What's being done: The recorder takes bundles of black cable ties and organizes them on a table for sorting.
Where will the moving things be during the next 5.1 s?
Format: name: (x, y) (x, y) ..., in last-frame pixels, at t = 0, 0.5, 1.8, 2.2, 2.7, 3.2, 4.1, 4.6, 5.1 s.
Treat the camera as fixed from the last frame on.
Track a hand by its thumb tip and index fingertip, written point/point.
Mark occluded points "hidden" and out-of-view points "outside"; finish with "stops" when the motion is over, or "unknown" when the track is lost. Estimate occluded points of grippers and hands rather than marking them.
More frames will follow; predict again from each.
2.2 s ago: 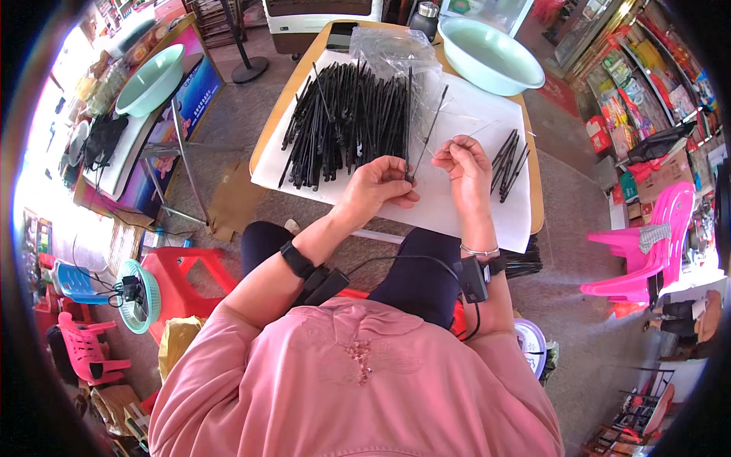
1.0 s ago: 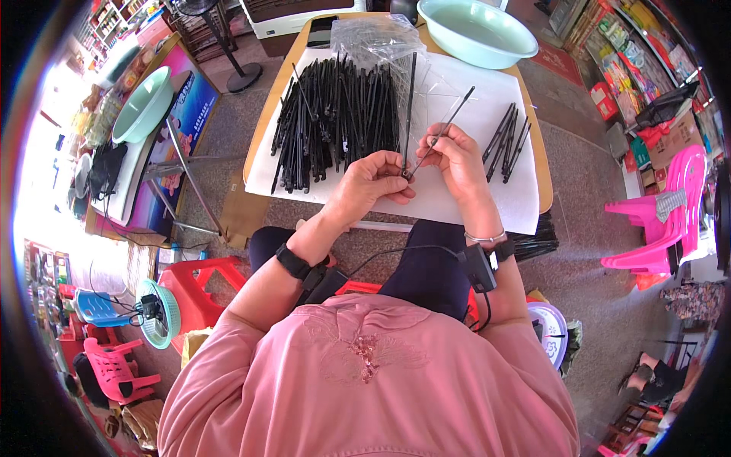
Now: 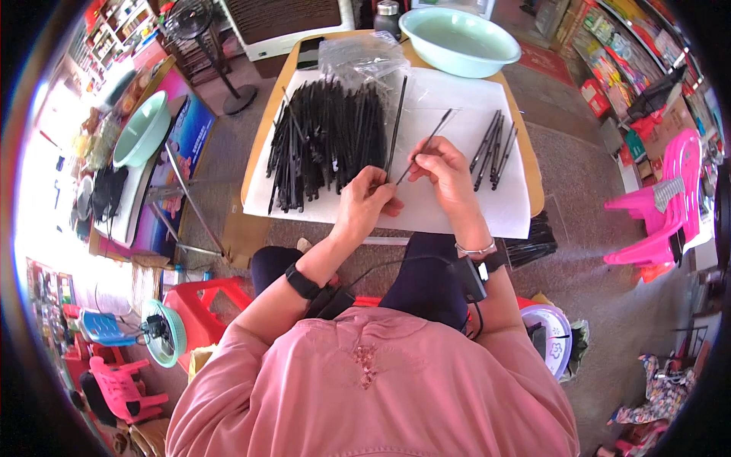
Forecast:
black hinged rod: (405, 154) (403, 162) (448, 146) hidden hidden hidden hidden hidden hidden
black hinged rod: hidden hidden hidden hidden (399, 144) (381, 144) (380, 148) (380, 148) (386, 147)
left hand: (390, 187)/(387, 186) (396, 173)/(394, 177) (412, 192)/(410, 175) (408, 198)/(409, 188) (375, 187)/(380, 183) (387, 180)/(386, 182) (386, 184)/(385, 183) (384, 185)/(383, 183) (386, 190)/(385, 183)
right hand: (421, 155)/(416, 147) (412, 161)/(404, 157) (453, 137)/(450, 132) (451, 129)/(455, 121) (400, 153)/(407, 157) (414, 145)/(418, 146) (434, 138)/(444, 136) (450, 121)/(442, 118) (440, 100)/(440, 108)

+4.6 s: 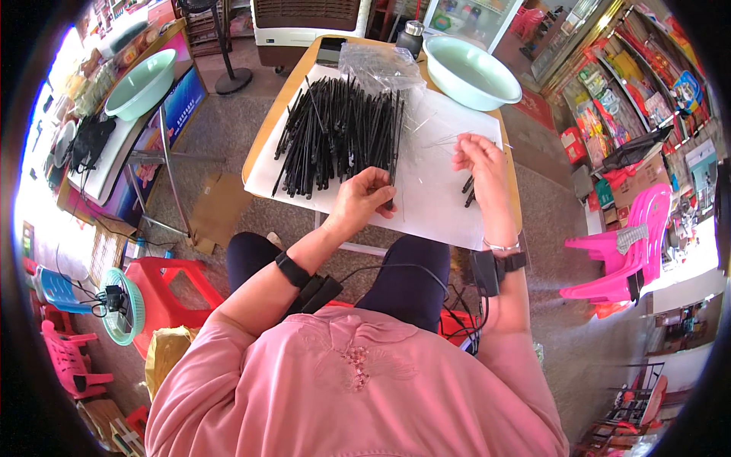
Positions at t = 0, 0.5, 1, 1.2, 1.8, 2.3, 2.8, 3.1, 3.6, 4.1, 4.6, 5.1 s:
black hinged rod: (395, 154) (401, 154) (401, 157) (404, 160) (409, 164) (407, 171) (412, 180) (406, 184) (396, 175) (422, 175) hidden hidden
left hand: (392, 189)/(391, 187) (393, 194)/(392, 188) (393, 197)/(396, 181) (393, 198)/(398, 181) (394, 205)/(399, 189) (398, 200)/(390, 197) (391, 197)/(388, 199) (393, 199)/(393, 199) (384, 196)/(391, 194) (408, 216)/(408, 201) (379, 200)/(383, 195) (385, 192)/(386, 187)
right hand: (462, 144)/(455, 140) (450, 124)/(447, 131) (435, 156)/(430, 155) (427, 160)/(423, 159) (419, 167)/(413, 167) (426, 170)/(419, 168) (409, 186)/(407, 177) (412, 188)/(408, 185) (405, 183)/(403, 184) (415, 184)/(424, 170) (422, 152)/(431, 140) (401, 149)/(411, 138)

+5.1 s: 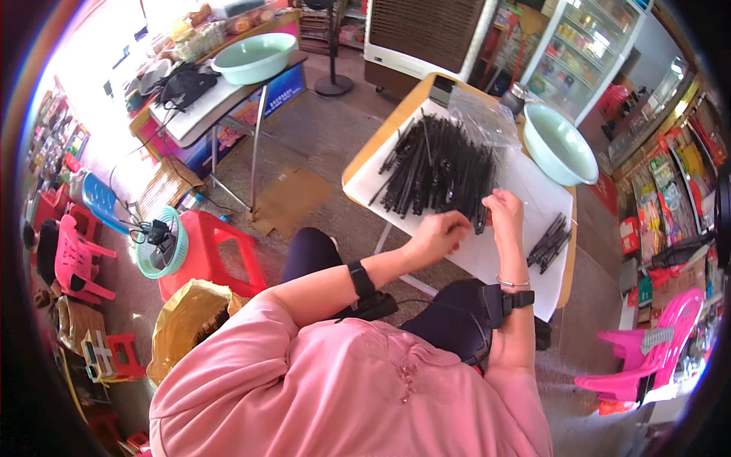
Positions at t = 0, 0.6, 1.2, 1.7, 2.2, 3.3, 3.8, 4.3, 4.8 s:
black hinged rod: (489, 194) (489, 212) (488, 235) (477, 226) (469, 211) (486, 201) (498, 214) (486, 199) (489, 208)
black hinged rod: hidden (467, 219) (451, 159) (470, 177) stops
left hand: (465, 233)/(467, 229) (466, 226)/(466, 213) (451, 164)/(450, 151) (466, 247)/(468, 242) (459, 233)/(464, 225) (474, 231)/(477, 222) (483, 242)/(486, 235) (476, 229)/(480, 222) (475, 237)/(482, 220)
right hand: (486, 199)/(496, 192) (487, 213)/(491, 206) (498, 227)/(498, 222) (485, 231)/(487, 225) (509, 240)/(512, 240) (513, 208)/(508, 208) (517, 220)/(512, 219) (503, 231)/(496, 230) (519, 221)/(513, 216)

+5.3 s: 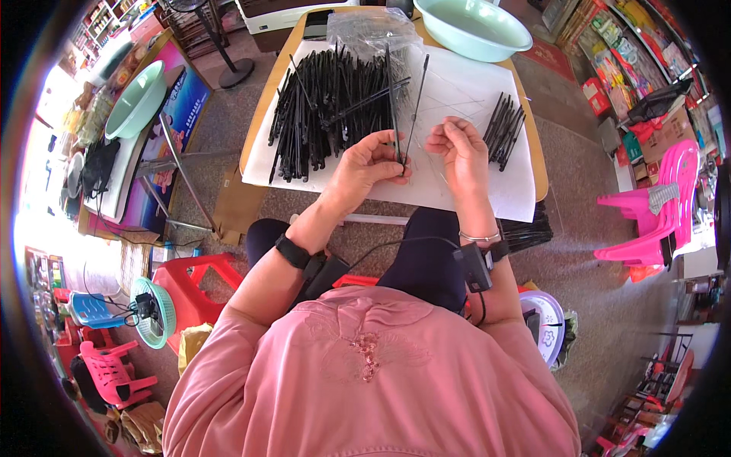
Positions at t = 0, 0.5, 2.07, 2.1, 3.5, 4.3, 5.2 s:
black hinged rod: (405, 123) (416, 128) (421, 140) (421, 141) (517, 122) hidden hidden
black hinged rod: (368, 102) (368, 102) (368, 102) (368, 102) (368, 102) (367, 99) (442, 110)
left hand: (400, 166)/(401, 139) (402, 172)/(406, 146) (408, 157)/(408, 150) (408, 158)/(409, 151) (415, 167)/(416, 157) (342, 117)/(338, 112) (424, 153)/(423, 146)
right hand: (452, 124)/(446, 120) (434, 130)/(426, 130) (431, 141)/(422, 134) (432, 139)/(423, 131) (505, 124)/(511, 125) (466, 110)/(464, 107) (469, 119)/(467, 114)

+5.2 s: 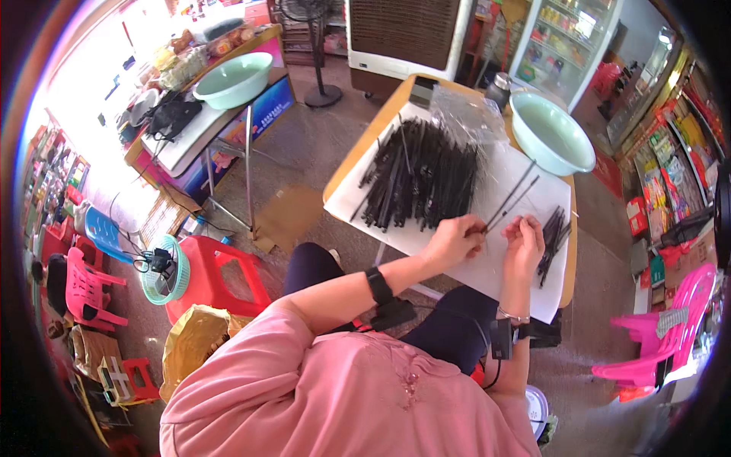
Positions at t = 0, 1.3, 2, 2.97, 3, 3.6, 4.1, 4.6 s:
black hinged rod: (505, 206) (493, 215) (492, 215) (479, 229) stops
left hand: (481, 238)/(481, 232) (470, 243)/(475, 232) (469, 242)/(476, 230) (471, 231)/(466, 230) (471, 229)/(466, 229) (481, 230)/(479, 229) (473, 236)/(470, 230) (475, 237)/(478, 232)
right hand: (525, 219)/(524, 214) (506, 221)/(504, 214) (507, 220)/(504, 215) (497, 226)/(498, 206) (495, 227)/(496, 205) (496, 227)/(492, 213) stops

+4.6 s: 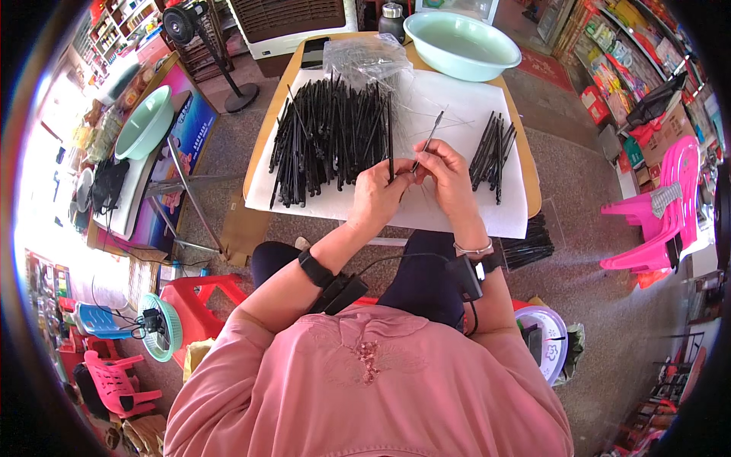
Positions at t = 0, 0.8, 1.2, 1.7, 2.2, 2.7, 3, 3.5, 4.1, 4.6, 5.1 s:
black hinged rod: (413, 162) (519, 156) hidden hidden hidden hidden hidden hidden hidden hidden hidden
small bundle of black rods: (492, 153) (492, 153) (483, 146) (481, 147) (472, 149) (478, 148) stops
left hand: (408, 177)/(411, 170) (407, 188)/(406, 179) (402, 192)/(403, 186) (403, 194)/(406, 188) (399, 194)/(403, 187) (405, 195)/(408, 188) (407, 195)/(409, 187) (407, 194)/(408, 186) (408, 198)/(413, 190) (398, 220)/(404, 214) (295, 141)/(280, 126)
right hand: (422, 154)/(416, 152) (508, 149)/(515, 149) (477, 144)/(496, 129) (480, 145)/(509, 132) (473, 128)/(479, 116) (453, 100)/(452, 100) (452, 77)/(453, 79) (442, 63)/(443, 59) (435, 149)/(434, 137) (439, 151)/(438, 136) (442, 149)/(439, 133)

